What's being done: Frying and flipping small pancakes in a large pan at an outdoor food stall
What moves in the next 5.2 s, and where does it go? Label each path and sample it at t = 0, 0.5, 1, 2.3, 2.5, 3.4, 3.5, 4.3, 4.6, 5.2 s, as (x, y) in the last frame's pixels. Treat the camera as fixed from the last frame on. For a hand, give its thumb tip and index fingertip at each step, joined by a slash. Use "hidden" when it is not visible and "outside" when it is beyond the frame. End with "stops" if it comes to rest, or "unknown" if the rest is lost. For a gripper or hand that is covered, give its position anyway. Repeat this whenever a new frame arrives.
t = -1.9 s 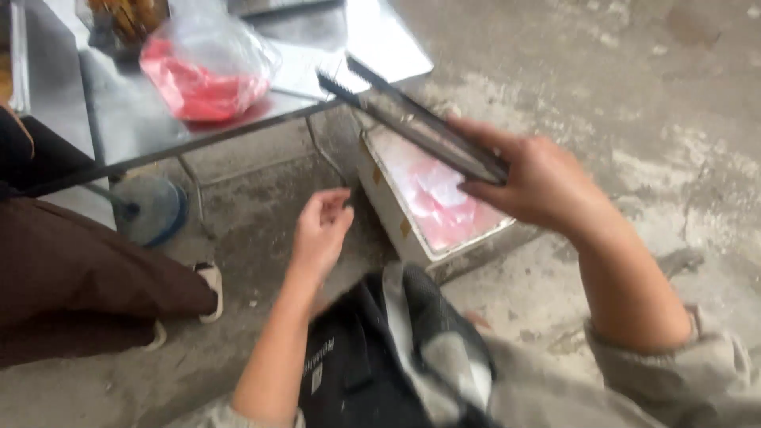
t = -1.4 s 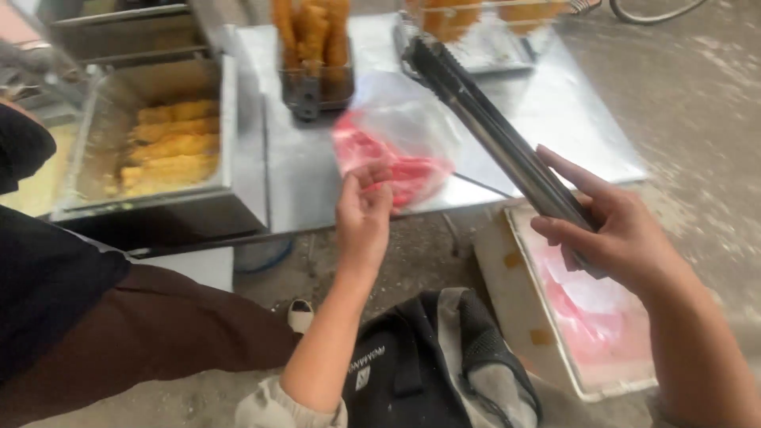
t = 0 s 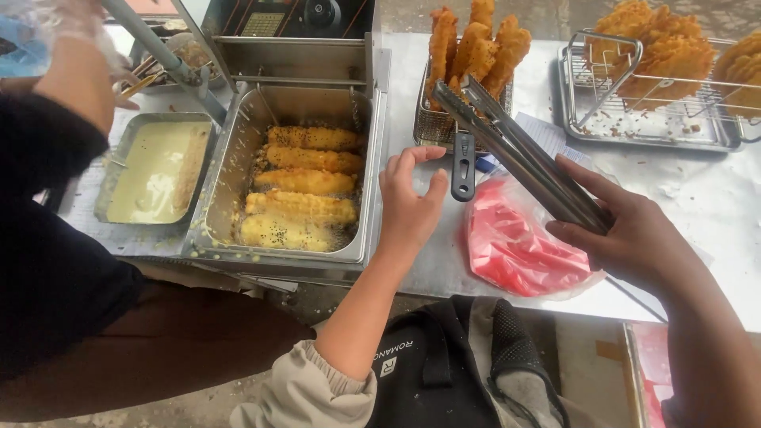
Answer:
metal tongs: (523, 158) (488, 162) (638, 225) hidden hidden hidden hidden hidden hidden hidden
left hand: (438, 176)/(443, 155) (419, 175)/(424, 156) (540, 209)/(536, 184) outside unknown
right hand: (555, 234)/(558, 164) (524, 236)/(523, 163) (633, 313)/(669, 261) unknown

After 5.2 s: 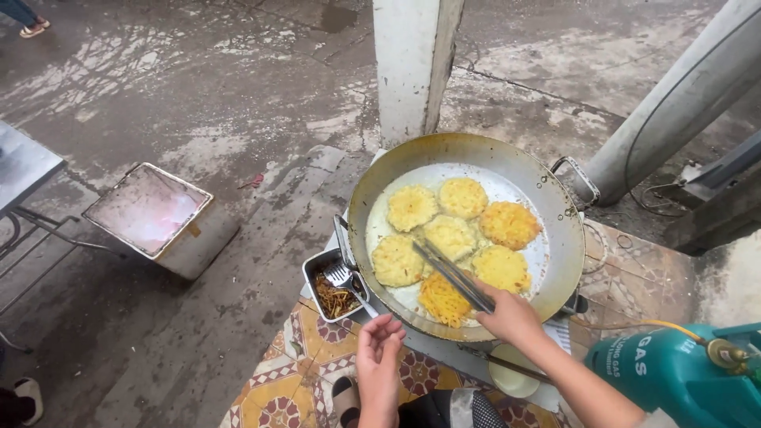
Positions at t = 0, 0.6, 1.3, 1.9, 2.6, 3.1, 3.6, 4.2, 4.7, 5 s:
metal tongs: (454, 276) (431, 229) (435, 192) (420, 236) (494, 218) (526, 249) (522, 236) (498, 260) (540, 274) (559, 288)
pale yellow round pancake: (411, 207) (411, 207) (409, 183) (401, 211) stops
left hand: (395, 338)/(392, 318) (365, 328)/(361, 311) (349, 324)/(346, 310) (351, 325)/(349, 310) (444, 346)/(437, 331) (468, 343)/(460, 326) (454, 342)/(447, 326) (454, 345)/(445, 328) (459, 345)/(451, 326) (476, 339)/(470, 321)
right hand: (477, 316)/(472, 278) (475, 254)/(444, 228) (467, 228)/(452, 198) (454, 261)/(433, 235) (532, 241)/(505, 216) (547, 267)/(535, 243) (548, 258)/(528, 229) (542, 284)/(508, 258) (610, 288)/(560, 267) (627, 294)/(569, 285)

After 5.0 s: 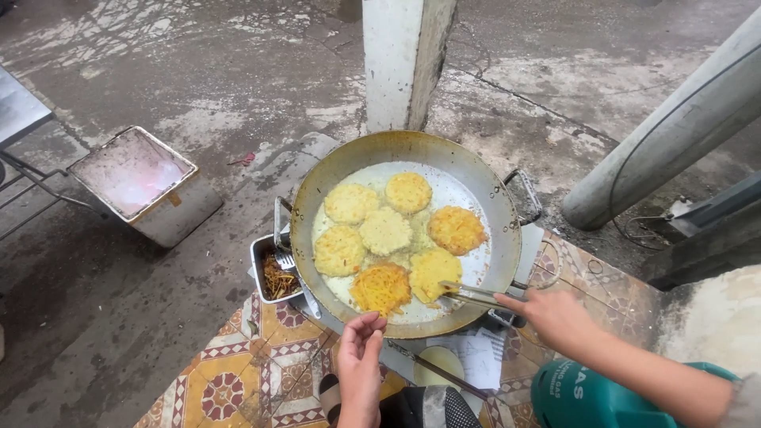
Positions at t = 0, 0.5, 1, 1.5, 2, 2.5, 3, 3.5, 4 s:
metal tongs: (485, 297) (524, 283) (479, 302) (497, 265) (488, 248) (518, 212) (498, 222) (482, 241) (430, 317)
golden-brown round pancake: (457, 229) (457, 229) (457, 229) (457, 229) (448, 216) (453, 189) (444, 212) (440, 219) (441, 222)
left hand: (378, 335)/(377, 316) (371, 337)/(370, 318) (371, 338)/(372, 320) (365, 342)/(365, 323) (365, 344)/(366, 325) (357, 343)/(357, 325) (358, 342)/(358, 324) (359, 340)/(361, 321) (352, 338)/(353, 319)
right hand: (547, 311)/(496, 295) (553, 306)/(532, 276) (533, 322)/(494, 297) (544, 293)/(512, 260) (523, 265)/(496, 245) (553, 245)/(537, 210) (557, 254)/(522, 225) (525, 264)/(495, 240) (487, 336)/(438, 311)

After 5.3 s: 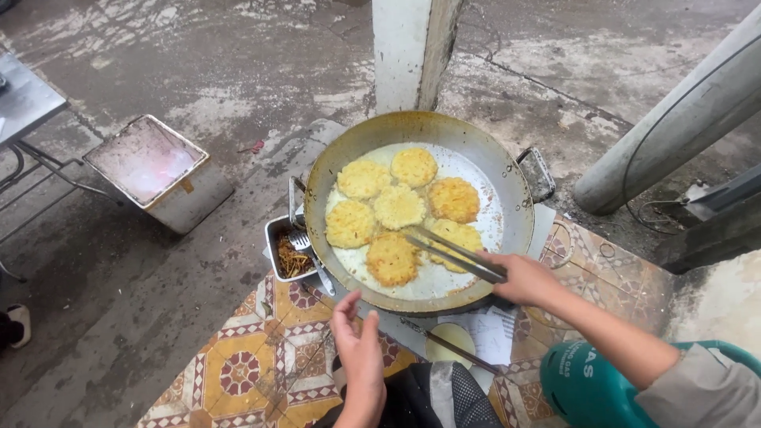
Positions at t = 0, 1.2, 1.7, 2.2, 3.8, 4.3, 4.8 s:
metal tongs: (457, 254) (456, 279) (392, 265) (369, 250) (398, 190) (403, 193) (429, 203)
left hand: (375, 316)/(359, 293) (311, 418)/(319, 389) (378, 394)/(380, 375) (368, 372)/(369, 353) unknown
right hand: (498, 290)/(475, 255) (488, 322)/(476, 275) (438, 280)/(401, 253) (419, 275)/(384, 248) (419, 214)/(413, 196) (430, 217)/(417, 192) (466, 228)/(439, 201)

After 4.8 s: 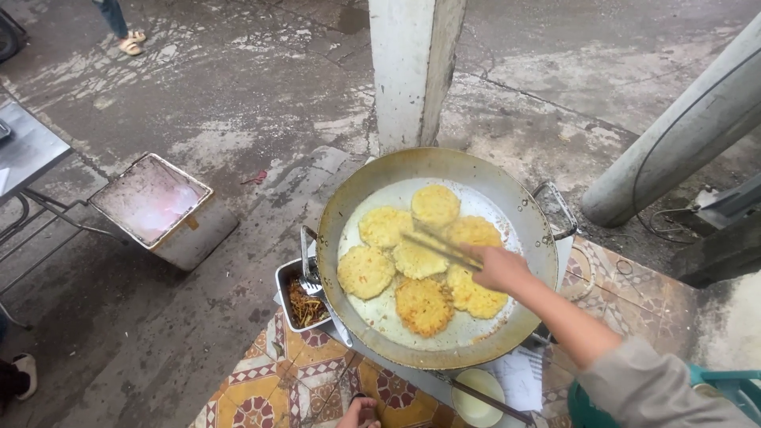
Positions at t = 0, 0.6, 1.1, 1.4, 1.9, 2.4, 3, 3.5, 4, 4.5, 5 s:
metal tongs: (445, 248) (461, 327) (457, 351) (520, 352) (506, 336) (525, 316) (489, 311) (448, 273) (422, 235) (460, 293) (484, 266)
orange shredded-texture pancake: (423, 304) (423, 304) (406, 313) (427, 309) (402, 312) stops
left hand: (378, 418)/(374, 406) (393, 418)/(393, 402) (389, 410)/(396, 396) (387, 415)/(395, 400) (393, 415)/(403, 400) (394, 413)/(404, 400) (398, 409)/(407, 396) (392, 414)/(400, 400) (363, 411)/(369, 400) (364, 407)/(371, 393) (372, 399)/(378, 389)
right hand: (486, 275)/(455, 245) (505, 360)/(476, 322) (528, 377)/(480, 349) (541, 388)/(528, 346) (549, 382)/(530, 331) (574, 359)/(546, 314) (545, 343)/(505, 308) (497, 304)/(461, 274) (462, 262)/(435, 234) (518, 309)/(478, 281) (513, 306)/(496, 265)

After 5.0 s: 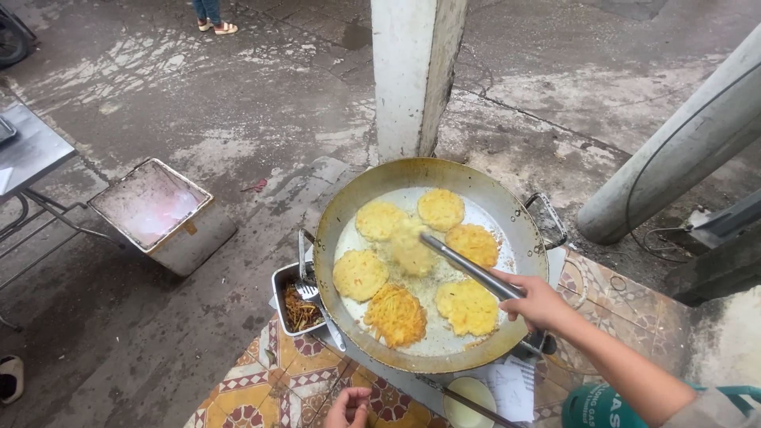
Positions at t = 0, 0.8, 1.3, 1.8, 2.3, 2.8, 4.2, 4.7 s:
metal tongs: (476, 271) (531, 315) (511, 334) (499, 326) (526, 315) (508, 279) (480, 245) (390, 300)
small yellow round pancake: (440, 209) (440, 209) (440, 209) (440, 209) (440, 209) (440, 209) (453, 235) (456, 242)
golden-brown round pancake: (473, 245) (473, 245) (473, 245) (473, 245) (473, 245) (473, 254) (491, 277) (491, 277)
left hand: (363, 404)/(369, 394) (381, 410)/(388, 395) (402, 411)/(410, 400) (400, 412)/(408, 402) (392, 416)/(401, 404) (390, 419)/(398, 405) (363, 424)/(367, 408) (403, 408)/(412, 398)
right hand: (503, 310)/(488, 271) (568, 353)/(546, 317) (545, 370)/(534, 327) (535, 364)/(515, 322) (567, 352)/(538, 313) (537, 315)/(524, 277) (515, 264)/(492, 243) (435, 324)/(402, 297)

